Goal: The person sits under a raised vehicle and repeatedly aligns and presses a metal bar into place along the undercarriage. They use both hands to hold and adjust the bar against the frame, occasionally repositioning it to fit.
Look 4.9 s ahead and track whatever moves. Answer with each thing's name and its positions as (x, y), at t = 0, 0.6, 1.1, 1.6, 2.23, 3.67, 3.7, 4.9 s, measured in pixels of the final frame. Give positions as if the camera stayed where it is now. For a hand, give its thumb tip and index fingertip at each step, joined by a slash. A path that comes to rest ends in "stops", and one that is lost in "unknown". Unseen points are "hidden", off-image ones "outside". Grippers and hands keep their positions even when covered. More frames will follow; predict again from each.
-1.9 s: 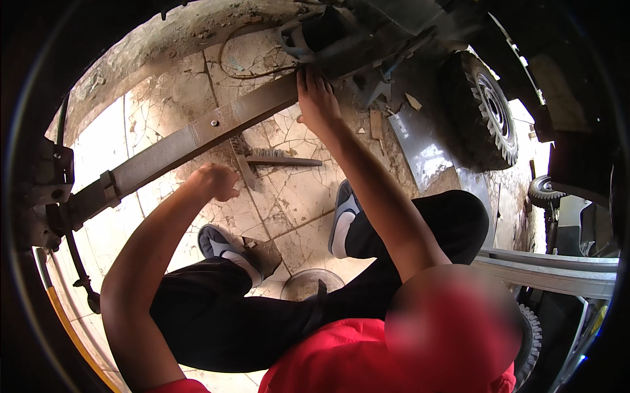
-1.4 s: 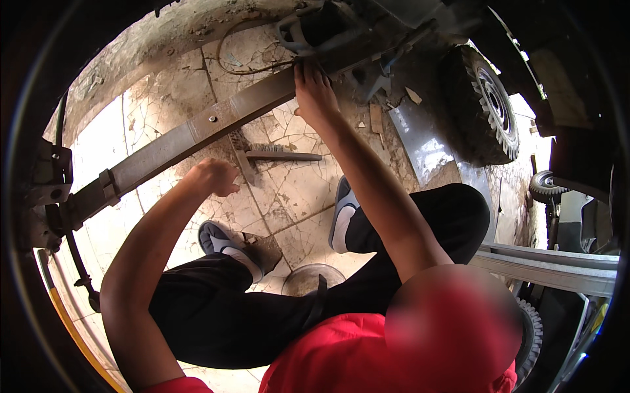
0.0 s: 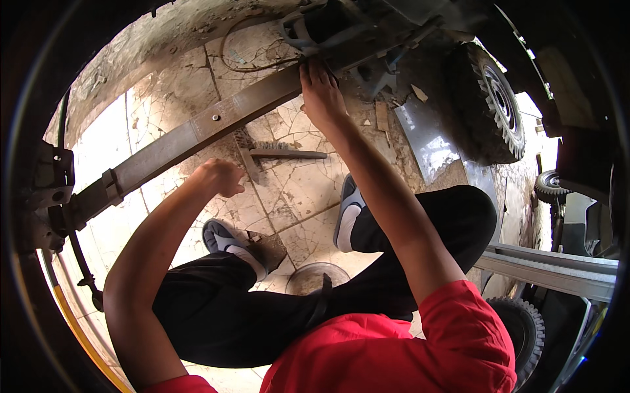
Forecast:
long metal leaf spring bar: (216, 120) (215, 121) (215, 120) (216, 119) (218, 119) (219, 122) (219, 122) (228, 114)
left hand: (243, 191)/(234, 180) (244, 191)/(233, 182) (243, 193)/(237, 180) (246, 190)/(235, 183) (249, 187)/(237, 179) (245, 193)/(238, 180) (245, 193)/(239, 180) (219, 120)/(214, 112)
right hand: (305, 100)/(304, 63) (300, 98)/(302, 62) (303, 87)/(303, 60) (298, 97)/(302, 57) (298, 104)/(300, 59) (295, 102)/(301, 55) (295, 104)/(301, 57) (308, 109)/(305, 66)

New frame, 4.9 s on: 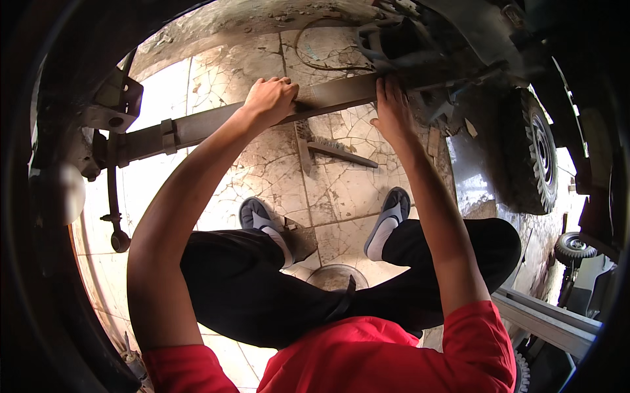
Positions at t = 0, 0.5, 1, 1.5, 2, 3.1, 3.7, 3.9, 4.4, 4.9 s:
long metal leaf spring bar: (300, 102) (300, 101) (305, 101) (297, 104) (269, 111) (293, 106) (288, 106) stops
left hand: (291, 105)/(287, 97) (286, 98)/(287, 98) (292, 108)/(295, 92) (290, 129)/(282, 86) (337, 128)/(342, 109) (295, 169)/(288, 157) (293, 172)/(288, 157) (294, 170)/(290, 157) (293, 172)/(287, 159) (291, 172)/(285, 161)
right hand: (373, 118)/(380, 77) (368, 116)/(378, 76) (368, 114)/(377, 74) (371, 109)/(379, 73) (379, 98)/(380, 74) (373, 112)/(380, 73) stops

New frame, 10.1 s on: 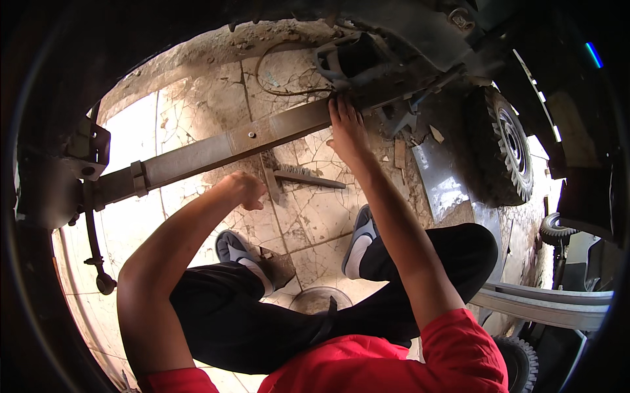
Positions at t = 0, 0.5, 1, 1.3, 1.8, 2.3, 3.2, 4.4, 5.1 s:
right hand: (328, 138)/(332, 98) (333, 136)/(338, 97) (333, 139)/(339, 97) (330, 132)/(337, 92) (329, 133)/(336, 92) (328, 132)/(336, 88) (330, 127)/(335, 86) (333, 130)/(337, 93) (336, 128)/(338, 95)

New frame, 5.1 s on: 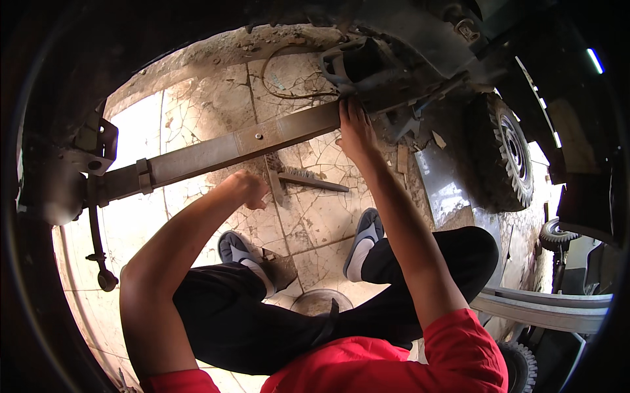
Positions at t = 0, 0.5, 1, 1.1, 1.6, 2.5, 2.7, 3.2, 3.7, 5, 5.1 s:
right hand: (341, 132)/(344, 100) (338, 136)/(344, 98) (335, 141)/(344, 98) (334, 140)/(344, 97) (334, 139)/(344, 97) (329, 137)/(342, 96) (330, 142)/(342, 101) stops

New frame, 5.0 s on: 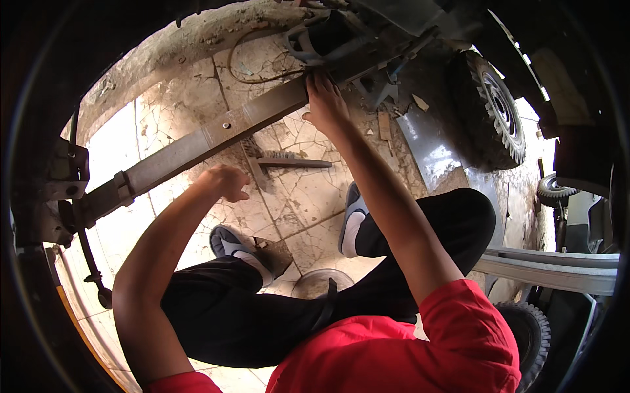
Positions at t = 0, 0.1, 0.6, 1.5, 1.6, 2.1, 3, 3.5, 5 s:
long metal leaf spring bar: (226, 128) (227, 128) (228, 126) (229, 124) (229, 123) (237, 120) (166, 159) (211, 137) (221, 126)
left hand: (246, 199)/(241, 185) (245, 200)/(239, 186) (245, 194)/(239, 181) (246, 195)/(244, 178) (240, 196)/(239, 180) (248, 191)/(244, 180) (288, 112)/(287, 81) (294, 59)/(288, 55) (326, 85)/(314, 66)
right hand: (304, 114)/(309, 74) (306, 116)/(310, 75) (308, 115)/(312, 73) (307, 112)/(309, 69) (310, 115)/(309, 70) (315, 111)/(311, 67) (321, 86)/(304, 74) (373, 70)/(365, 39) (378, 102)/(370, 81)

